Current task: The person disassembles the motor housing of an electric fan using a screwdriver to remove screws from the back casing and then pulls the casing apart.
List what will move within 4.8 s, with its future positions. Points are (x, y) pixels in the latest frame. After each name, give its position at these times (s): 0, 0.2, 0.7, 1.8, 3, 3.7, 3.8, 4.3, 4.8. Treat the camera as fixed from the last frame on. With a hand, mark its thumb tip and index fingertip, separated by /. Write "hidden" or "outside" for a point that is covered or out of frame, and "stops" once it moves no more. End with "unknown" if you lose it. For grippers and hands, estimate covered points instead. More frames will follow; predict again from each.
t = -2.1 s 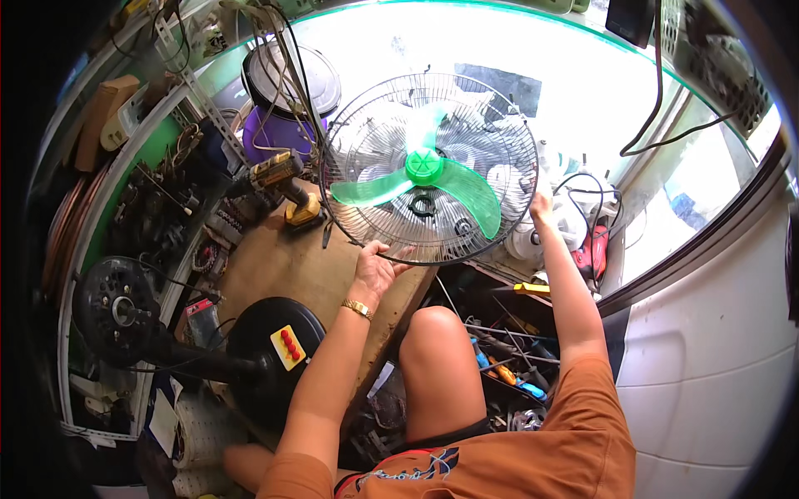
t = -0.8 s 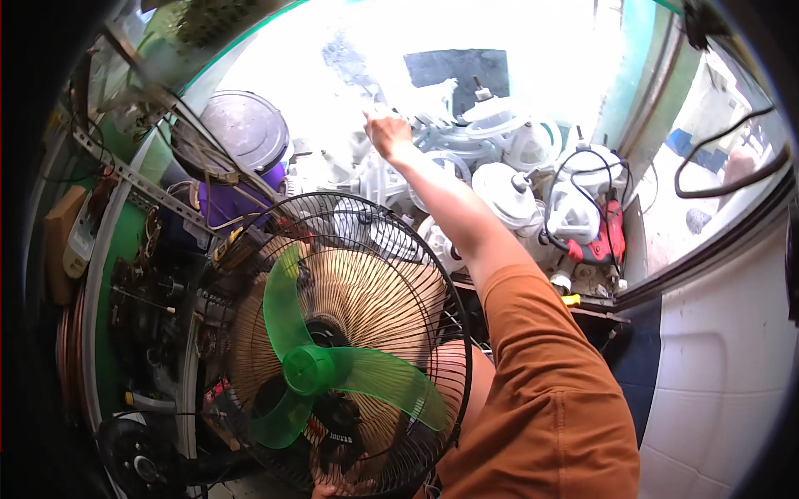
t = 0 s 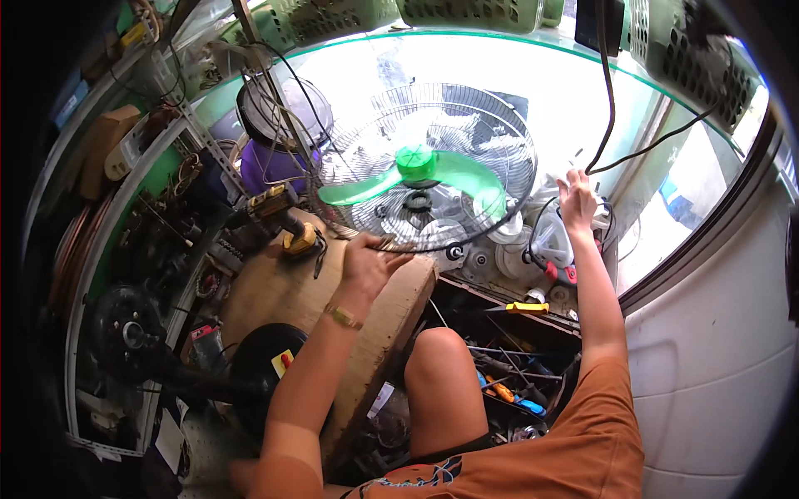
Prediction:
wire fan guard with green blade: (422, 168) (428, 151) (424, 145) (368, 223) stops
black fan stand with motor: (206, 380) (206, 380) (206, 380) (206, 380) (197, 367) (204, 367) (204, 367) (204, 367) (217, 370)
round black vented motor cover: (130, 332) (130, 332) (130, 332) (130, 332) (140, 316) (136, 328) (136, 328) (136, 328) (136, 320)
white plastic gearbox with metal shaft: (564, 181) (564, 182) (554, 184) (555, 194) stops
left hand: (374, 238)/(390, 236) (408, 210)/(422, 215) (417, 197)/(424, 213) (422, 260)/(421, 274) (186, 395)/(168, 393) (259, 425)/(249, 403) (263, 460)/(260, 445) (223, 402)/(191, 378) (224, 363)/(206, 348)
right hand: (560, 184)/(568, 176) (555, 199)/(564, 188) (549, 232)/(557, 201) (511, 229)/(525, 197) (538, 218)/(552, 213) (202, 285)/(216, 240) (259, 308)/(262, 275) (532, 366)/(528, 360) (489, 371)/(492, 366)

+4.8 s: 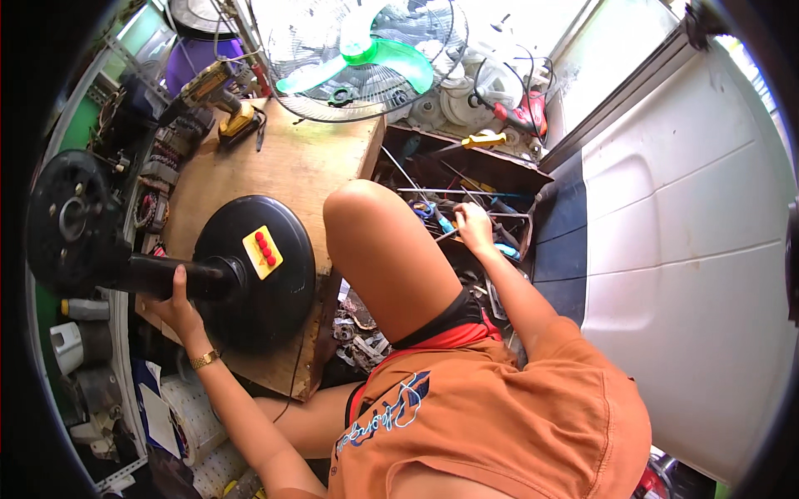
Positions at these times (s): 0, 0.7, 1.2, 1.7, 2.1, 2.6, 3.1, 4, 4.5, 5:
black fan stand with motor: (169, 277) (155, 280) (169, 277) (101, 349) (107, 356) (108, 355) (106, 352) (129, 304) (176, 345) (240, 390)
long blue-handled screwdriver: (493, 243) (453, 194) (499, 181) (437, 142) (383, 233) (364, 234) (381, 235) (387, 247) outside (184, 83)
round black vented motor cover: (70, 218) (67, 237) (88, 228) (57, 251) (56, 250) (51, 255) (58, 248) (59, 261) (105, 185) (221, 314)
left hand: (174, 265)/(152, 260) (182, 261)/(159, 260) (199, 276)/(167, 256) unknown
right hand: (454, 214)/(456, 209) (512, 191)/(510, 184) (535, 188)/(539, 175) (591, 300)/(593, 236) (554, 364)/(544, 316) (555, 377)/(542, 327) (606, 411)/(569, 335) (566, 411)/(596, 377) unknown

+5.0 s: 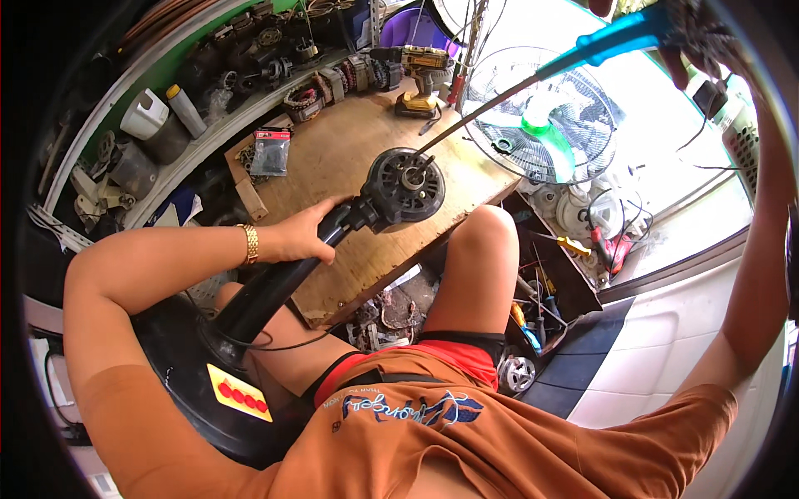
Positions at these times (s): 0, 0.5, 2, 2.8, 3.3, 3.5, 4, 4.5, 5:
black fan stand with motor: (287, 268) (295, 288) (298, 280) stops
long blue-handled screwdriver: (531, 80) (423, 75) (355, 103) (406, 100) (410, 104) (412, 103) (406, 104) (396, 101) (396, 102)
round black vented motor cover: (407, 183) (399, 199) (377, 199) (384, 202) stops
left hand: (330, 261)/(350, 203) (336, 275)/(351, 224) (358, 197)/(364, 186) (367, 192)/(364, 189) (367, 192)/(365, 190) (368, 193)/(366, 190) (366, 194)/(371, 189) (372, 193)/(371, 187) (365, 194)/(370, 191)
right hand: (599, 52)/(593, 30) outside outside outside outside outside outside outside/(369, 2) (423, 34)/(392, 47)

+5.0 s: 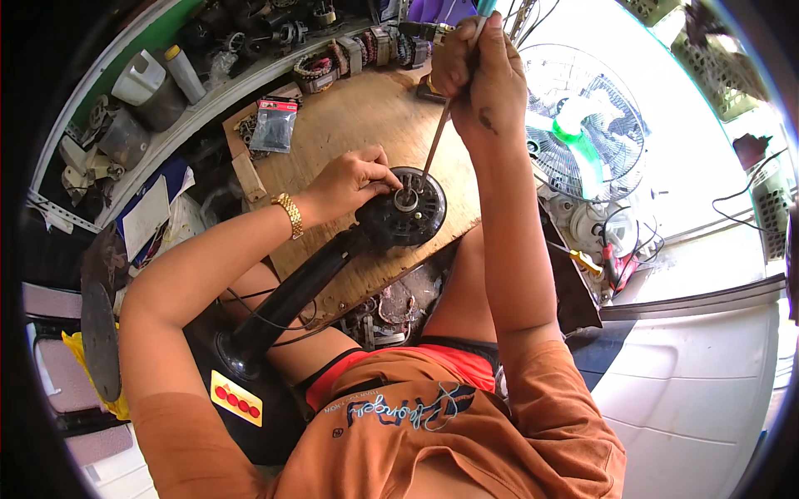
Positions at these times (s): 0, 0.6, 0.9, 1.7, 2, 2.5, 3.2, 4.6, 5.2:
long blue-handled screwdriver: (452, 97) (437, 100) (440, 99) (448, 94) (451, 94) (461, 92) (418, 92) (387, 97) (435, 99)
left hand: (386, 191)/(392, 189) (388, 191)/(392, 182) (389, 192)/(390, 183) (391, 193)/(396, 183) (391, 192)/(396, 180) (414, 194)/(423, 189) (396, 168)/(409, 161) (386, 195)/(395, 184) (388, 188)/(387, 180)
right hand: (503, 20)/(457, 27) (463, 22)/(430, 35) (481, 23)/(440, 41) (479, 22)/(449, 30) (479, 18)/(453, 29) (512, 6)/(468, 32) outside (379, 14)/(369, 32) outside/(429, 6)

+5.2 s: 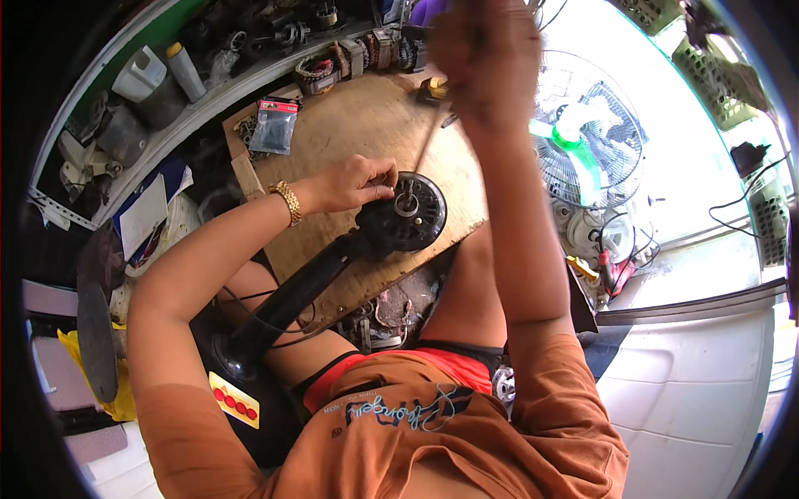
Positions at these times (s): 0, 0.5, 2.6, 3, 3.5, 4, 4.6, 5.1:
long blue-handled screwdriver: (443, 106) (481, 127) (429, 119) (435, 118) (445, 107) (453, 105) (541, 110) (455, 130)
left hand: (389, 192)/(389, 184) (408, 185)/(407, 176) (425, 222)/(420, 195) (414, 233)/(418, 217) (412, 229)/(418, 217) (411, 229)/(418, 216) (426, 200)/(421, 192) (349, 79)/(355, 95)
right hand: outside/(439, 12) (546, 68)/(496, 74) (445, 57)/(416, 82) (470, 60)/(422, 84) (475, 55)/(432, 82) (490, 51)/(431, 79) (602, 66)/(574, 48) (457, 134)/(457, 132)

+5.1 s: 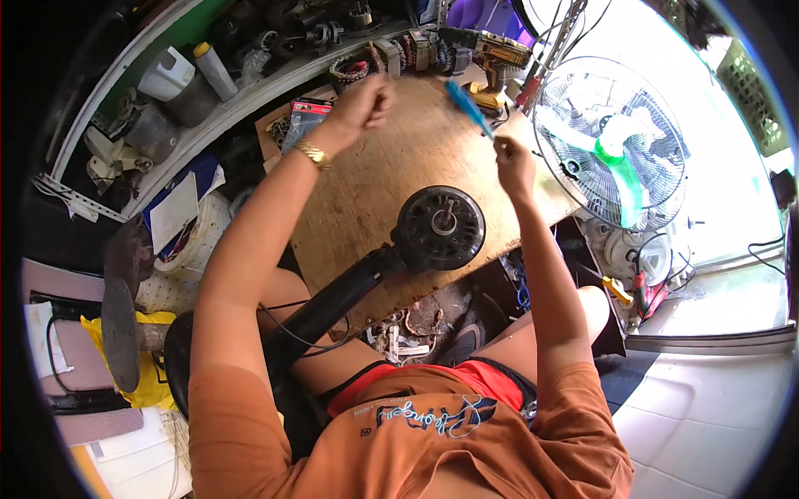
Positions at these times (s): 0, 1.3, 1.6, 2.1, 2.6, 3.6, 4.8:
black fan stand with motor: (340, 294) (333, 304) (336, 303) (330, 297) (294, 298) (299, 294) (289, 292)
long blue-handled screwdriver: (496, 140) (463, 238) stops
round black vented motor cover: (443, 226) (427, 211) (537, 121) (506, 187) stops
left hand: (384, 86)/(391, 104) (394, 292)/(397, 233) (396, 284)/(400, 230) (353, 272)/(385, 281) (317, 288)/(343, 286) (422, 357)/(412, 339) (438, 332)/(436, 302)
right hand: (498, 146)/(497, 143) (439, 269)/(449, 165) (518, 160)/(568, 105) (488, 242)/(485, 224) (416, 311)/(425, 309) (432, 339)/(434, 326) (433, 341)/(440, 332)

